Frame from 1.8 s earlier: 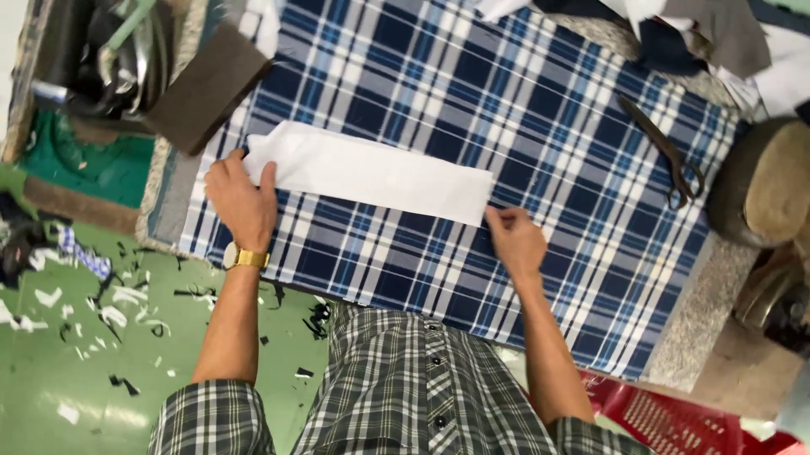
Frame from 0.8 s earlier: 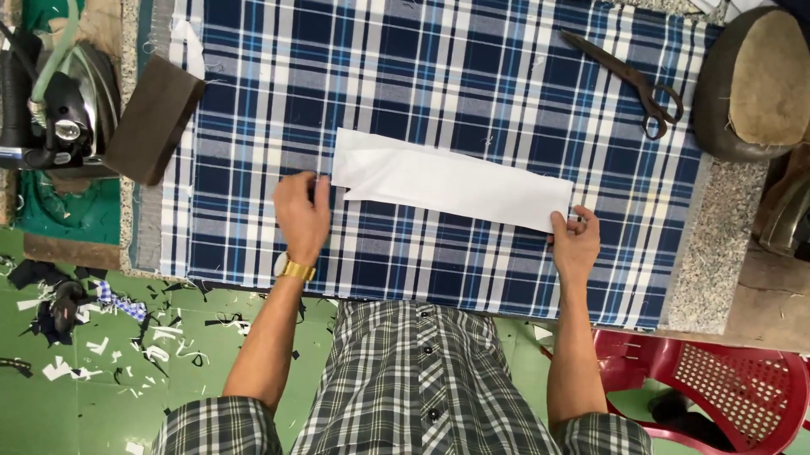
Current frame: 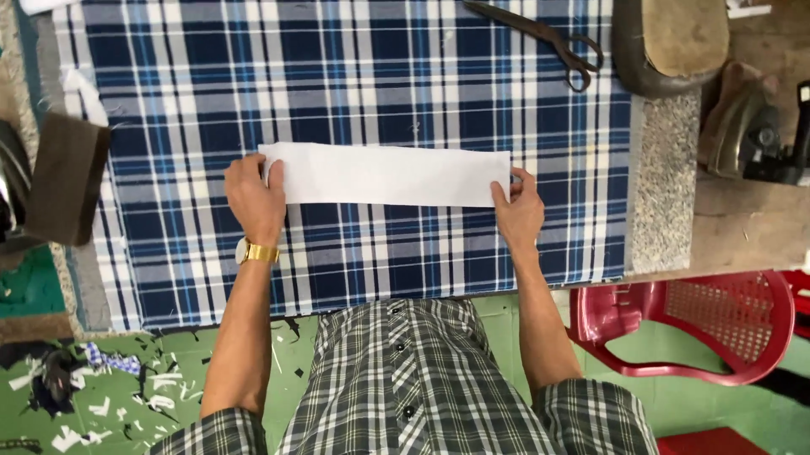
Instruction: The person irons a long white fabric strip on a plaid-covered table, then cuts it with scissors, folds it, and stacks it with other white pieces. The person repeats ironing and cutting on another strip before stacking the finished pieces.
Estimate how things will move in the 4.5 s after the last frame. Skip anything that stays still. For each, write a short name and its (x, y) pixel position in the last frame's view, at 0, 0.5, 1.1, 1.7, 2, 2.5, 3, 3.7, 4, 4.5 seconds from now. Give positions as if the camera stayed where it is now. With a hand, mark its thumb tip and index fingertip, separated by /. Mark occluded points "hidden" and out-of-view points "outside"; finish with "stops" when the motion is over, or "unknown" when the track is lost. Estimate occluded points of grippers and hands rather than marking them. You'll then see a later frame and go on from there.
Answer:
white fabric strip: (390, 176) (389, 176) (388, 173) (382, 174) (374, 178) (376, 180) (368, 181) (415, 178) (409, 178) (447, 175)
left hand: (275, 162)/(266, 162) (286, 168)/(261, 165) (286, 184)/(263, 183) (282, 179)/(264, 177) (273, 182)/(256, 179) (271, 182)/(261, 181) (260, 187)/(233, 169) (402, 199)/(389, 170) (343, 185)/(320, 176) (465, 197)/(447, 175)
right hand: (495, 187)/(514, 173) (504, 182)/(517, 171) (498, 185)/(519, 170) (495, 190)/(509, 183) (481, 193)/(496, 190) (474, 188)/(492, 175) (476, 195)/(491, 172) (483, 188)/(497, 173) (477, 190)/(491, 177) (490, 186)/(496, 176)

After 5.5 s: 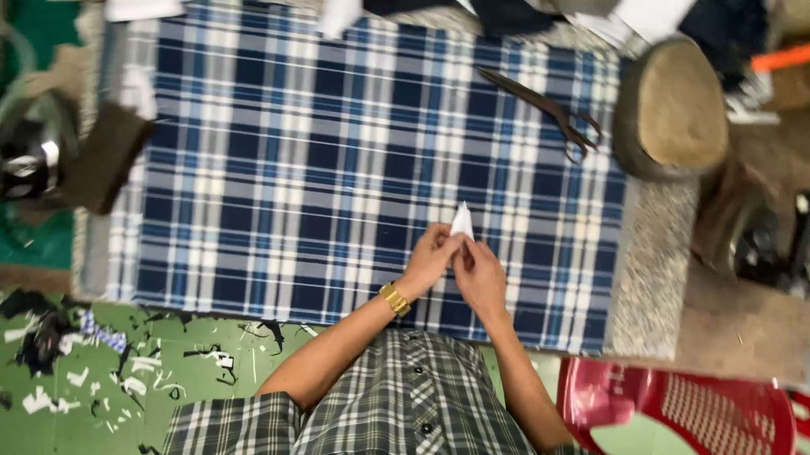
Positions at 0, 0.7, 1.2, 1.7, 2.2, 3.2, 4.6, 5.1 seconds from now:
white fabric strip: (462, 222) (216, 116) outside outside outside (374, 184) (441, 266) (444, 222)
folded white fabric pieces: (143, 9) (143, 9) (143, 9) outside outside hidden hidden hidden
left hand: (462, 237)/(456, 235) (220, 117)/(217, 108) outside/(161, 15) outside/(154, 5) outside (365, 184)/(363, 173) (433, 267)/(427, 255) (423, 220)/(425, 216)
right hand: (457, 254)/(461, 238) (391, 227)/(395, 212) (394, 227)/(400, 213) (396, 227)/(402, 213) (395, 225)/(401, 212) (398, 230)/(403, 218) (454, 264)/(450, 255) (467, 221)/(462, 211)

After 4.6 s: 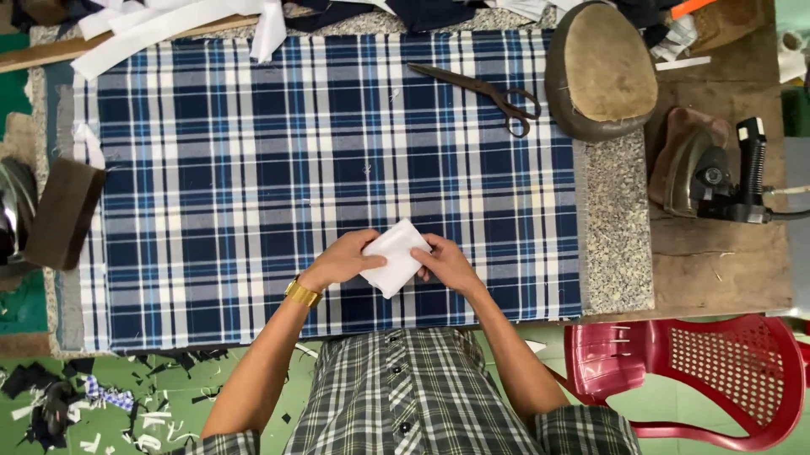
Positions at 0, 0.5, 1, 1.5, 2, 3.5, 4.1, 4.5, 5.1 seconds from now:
white fabric strip: (396, 257) (384, 221) (374, 178) (321, 150) (229, 87) (229, 118) stops
long white fabric strip with tapered end: outside outside outside outside outside (331, 187) (341, 226) (339, 233) (337, 246)
left hand: (390, 259)/(385, 250) (373, 216)/(376, 213) (362, 175)/(361, 168) (313, 146)/(308, 142) (213, 94)/(183, 86) (186, 213)/(189, 205) (212, 268)/(215, 264) (204, 278)/(207, 277) (203, 291)/(208, 284)
right hand: (413, 254)/(410, 247) (416, 209)/(413, 202) (429, 148)/(424, 141) outside outside (470, 179)/(461, 165) (467, 241)/(459, 232) (479, 244)/(471, 242) (470, 261)/(466, 256)

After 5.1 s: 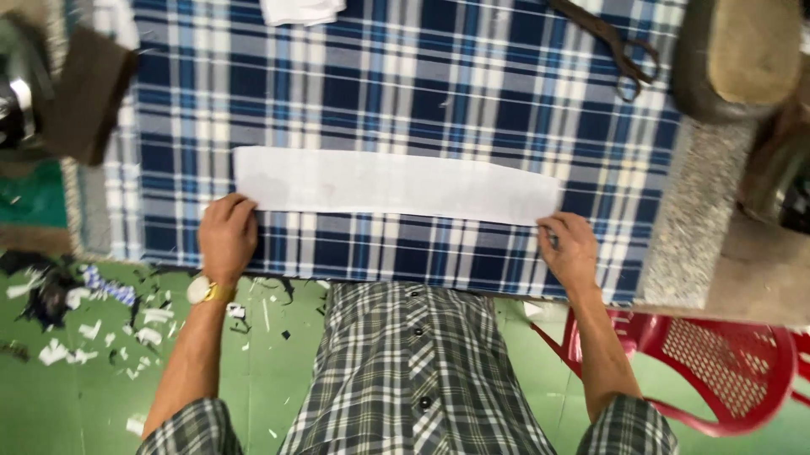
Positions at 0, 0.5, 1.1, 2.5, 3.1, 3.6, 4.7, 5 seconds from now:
steam iron with black handle and hose: (785, 183) (785, 183) (785, 183) (785, 183) (785, 183) outside (664, 260) (506, 234)
left hand: (247, 211)/(253, 205) (240, 205)/(245, 203) (394, 198)/(380, 156) (334, 197)/(316, 151) (339, 201)/(323, 154) (364, 220)/(331, 187) (267, 209)/(221, 184) (275, 191)/(248, 151)
right hand: (541, 227)/(539, 221) (537, 231)/(531, 228) (423, 210)/(447, 175) (434, 199)/(461, 172) (571, 221)/(602, 197) outside (659, 241)/(677, 226) (465, 244)/(483, 217)

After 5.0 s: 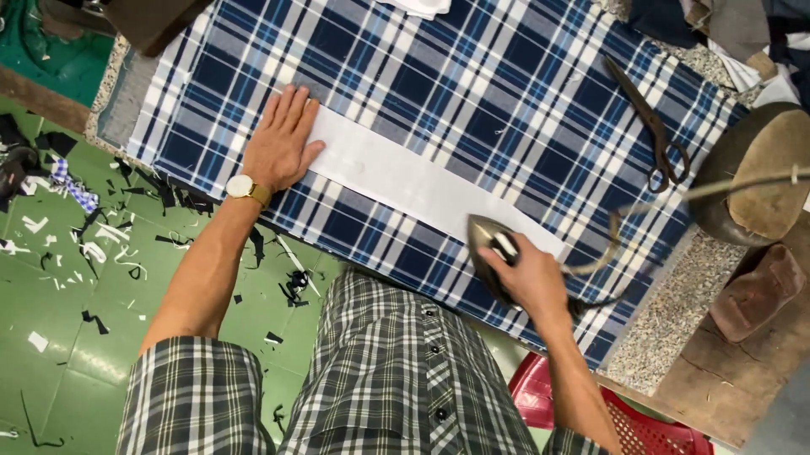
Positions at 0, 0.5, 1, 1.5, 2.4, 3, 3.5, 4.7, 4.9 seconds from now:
steam iron with black handle and hose: (509, 263) (371, 162) (461, 219) (571, 277) (340, 156) (302, 151) (496, 238) (568, 271) (560, 270)
left hand: (324, 142)/(313, 97) (262, 98)/(256, 58) (333, 139)/(317, 95) (328, 139)/(314, 97) (225, 122)/(214, 104) (211, 126)/(213, 112) (326, 147)/(313, 105) stops
right hand: (482, 252)/(501, 237) (313, 157)/(340, 138) (434, 197)/(446, 194) (563, 241)/(580, 248) (291, 148)/(311, 139) (241, 144)/(269, 148) (470, 213)/(487, 216) (557, 245)/(571, 247) (544, 250)/(558, 246)

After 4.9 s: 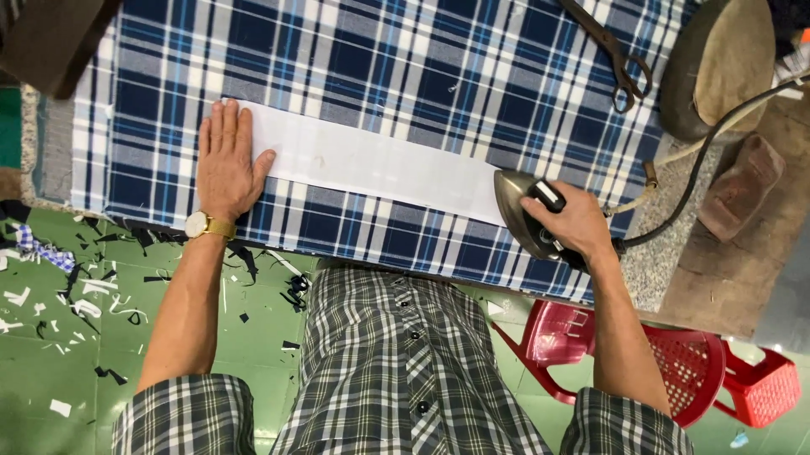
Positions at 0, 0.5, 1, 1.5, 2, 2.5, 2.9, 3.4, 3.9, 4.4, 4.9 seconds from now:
steam iron with black handle and hose: (542, 217) (435, 199) (256, 146) (239, 145) (467, 187) (481, 191) (374, 166) (387, 175) (439, 192) (552, 208) (501, 205)
dark rectangular weight block: (57, 42) (57, 42) (57, 42) (57, 42) (76, 13) (267, 131) (235, 142) stops
left hand: (275, 151)/(247, 110) (270, 153)/(248, 115) (125, 158)/(108, 141) (119, 81)/(45, 42) (104, 66)/(37, 10) (282, 165)/(256, 132) (310, 220)/(304, 208) (543, 257)/(534, 209) (569, 248)/(551, 200) (473, 265)/(473, 247) (256, 222)/(245, 211)
right hand: (521, 201)/(536, 193) (393, 199)/(415, 190) (185, 146)/(226, 152) (162, 145)/(200, 137) (438, 151)/(457, 155) (453, 170)/(473, 167) (307, 175)/(330, 163) (336, 177)/(346, 165) (396, 199)/(402, 187) (511, 198)/(517, 191) (459, 200)/(473, 186)

